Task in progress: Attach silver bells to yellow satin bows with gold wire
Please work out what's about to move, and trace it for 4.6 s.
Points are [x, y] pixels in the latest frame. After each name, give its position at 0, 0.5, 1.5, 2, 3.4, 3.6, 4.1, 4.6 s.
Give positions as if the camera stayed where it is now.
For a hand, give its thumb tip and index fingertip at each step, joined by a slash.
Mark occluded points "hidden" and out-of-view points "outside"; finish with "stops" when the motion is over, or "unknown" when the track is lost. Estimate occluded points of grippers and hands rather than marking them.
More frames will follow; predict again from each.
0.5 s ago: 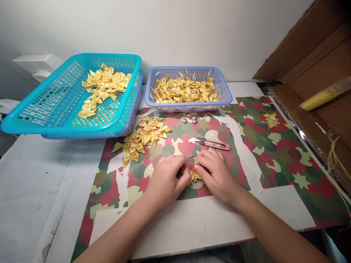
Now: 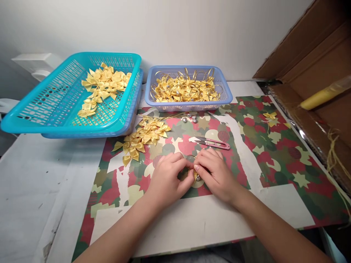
yellow satin bow with silver bell and gold wire: [196, 175] [196, 174] [196, 174] [196, 176] [196, 182] [196, 183] [195, 179] [195, 171]
left hand: [191, 169]/[192, 172] [189, 168]/[189, 175] [191, 168]/[191, 175] [191, 170]/[189, 177] [196, 170]/[190, 183] [197, 172]/[193, 180] [193, 169]/[199, 169] [190, 168]/[195, 166]

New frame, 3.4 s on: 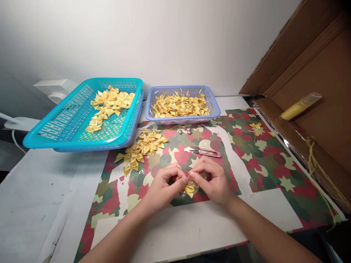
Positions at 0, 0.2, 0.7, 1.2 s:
yellow satin bow with silver bell and gold wire: [190, 188] [190, 189] [189, 185] [190, 178]
left hand: [190, 177]/[185, 189] [191, 178]/[188, 186] [187, 176]/[193, 176] [185, 176]/[190, 174]

